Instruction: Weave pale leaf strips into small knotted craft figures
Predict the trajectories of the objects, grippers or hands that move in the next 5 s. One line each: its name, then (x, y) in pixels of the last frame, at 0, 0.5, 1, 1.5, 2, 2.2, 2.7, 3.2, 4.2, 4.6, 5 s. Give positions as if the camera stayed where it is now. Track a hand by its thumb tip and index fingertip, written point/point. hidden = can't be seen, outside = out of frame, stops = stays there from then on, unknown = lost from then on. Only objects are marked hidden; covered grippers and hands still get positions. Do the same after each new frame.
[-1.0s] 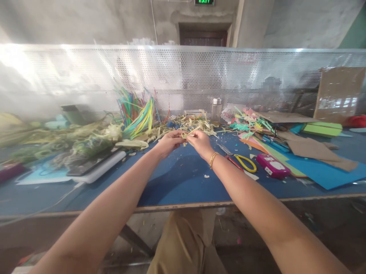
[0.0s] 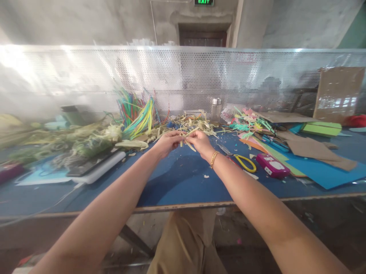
left hand: (187, 138)/(186, 135) (180, 136)/(177, 133) (186, 138)/(185, 135) (184, 142)/(185, 140) (188, 141)/(187, 134) (187, 137)/(186, 135) (180, 134)/(177, 134) (186, 138)/(184, 136) (189, 141)/(185, 137) stops
right hand: (185, 139)/(189, 138) (189, 135)/(182, 131) (184, 135)/(186, 140) (183, 137)/(189, 136) (186, 132)/(189, 140) (185, 132)/(187, 140) (191, 134)/(186, 128) (185, 132)/(187, 138) (186, 136)/(188, 143) (186, 134)/(186, 134) (186, 135)/(188, 138)

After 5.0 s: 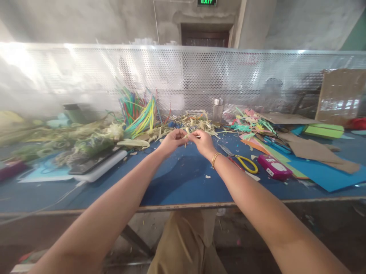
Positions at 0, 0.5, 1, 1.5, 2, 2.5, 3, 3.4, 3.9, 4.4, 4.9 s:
left hand: (191, 141)/(187, 137) (192, 141)/(188, 138) (194, 143)/(190, 139) (195, 147)/(191, 143) (191, 139)/(191, 137) (193, 142)/(189, 142) (187, 135)/(186, 135) (188, 136)/(184, 137) (184, 133)/(185, 130) (179, 128)/(184, 130) (187, 141)/(186, 140)
right hand: (188, 135)/(190, 138) (188, 133)/(191, 140) (190, 132)/(191, 137) (190, 131)/(189, 135) (195, 126)/(192, 134) (192, 133)/(195, 137) (189, 135)/(191, 142) (191, 136)/(193, 141) (184, 139)/(186, 141) (190, 137)/(193, 137) (189, 144)/(192, 142)

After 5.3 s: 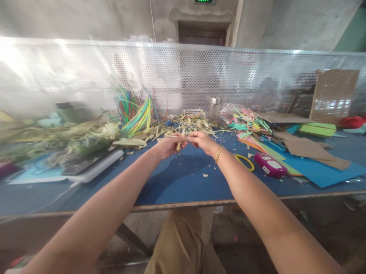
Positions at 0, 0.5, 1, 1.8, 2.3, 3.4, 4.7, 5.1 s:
right hand: (186, 139)/(190, 141) (191, 136)/(195, 138) (191, 131)/(190, 136) (189, 134)/(192, 137) (191, 130)/(191, 134) (187, 133)/(191, 136) stops

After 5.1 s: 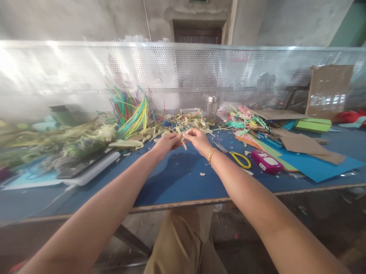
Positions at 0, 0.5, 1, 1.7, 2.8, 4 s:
pale knotted leaf strip figure: (182, 137) (180, 139) (182, 143) (184, 144) (181, 143) (178, 136)
left hand: (184, 137)/(183, 140) (185, 139)/(184, 140) (186, 142)/(186, 144) (189, 147)/(187, 148) (185, 140)/(184, 141) (180, 134)/(182, 133)

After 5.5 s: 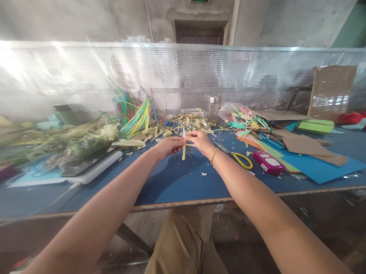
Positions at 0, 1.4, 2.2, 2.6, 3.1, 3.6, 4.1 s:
pale knotted leaf strip figure: (185, 142) (183, 135) (185, 136) (182, 132) (181, 131) (178, 131) (178, 129)
left hand: (188, 143)/(186, 144) (186, 139)/(185, 140) (188, 142)/(187, 141) (185, 136)/(185, 138) (184, 135)/(182, 134) (183, 135)/(181, 132) (180, 131)/(177, 131)
right hand: (183, 136)/(184, 138) (180, 141)/(185, 136) (185, 130)/(184, 135) (187, 129)/(187, 132) (187, 128)/(190, 136) (185, 134)/(184, 140) (182, 134)/(180, 136)

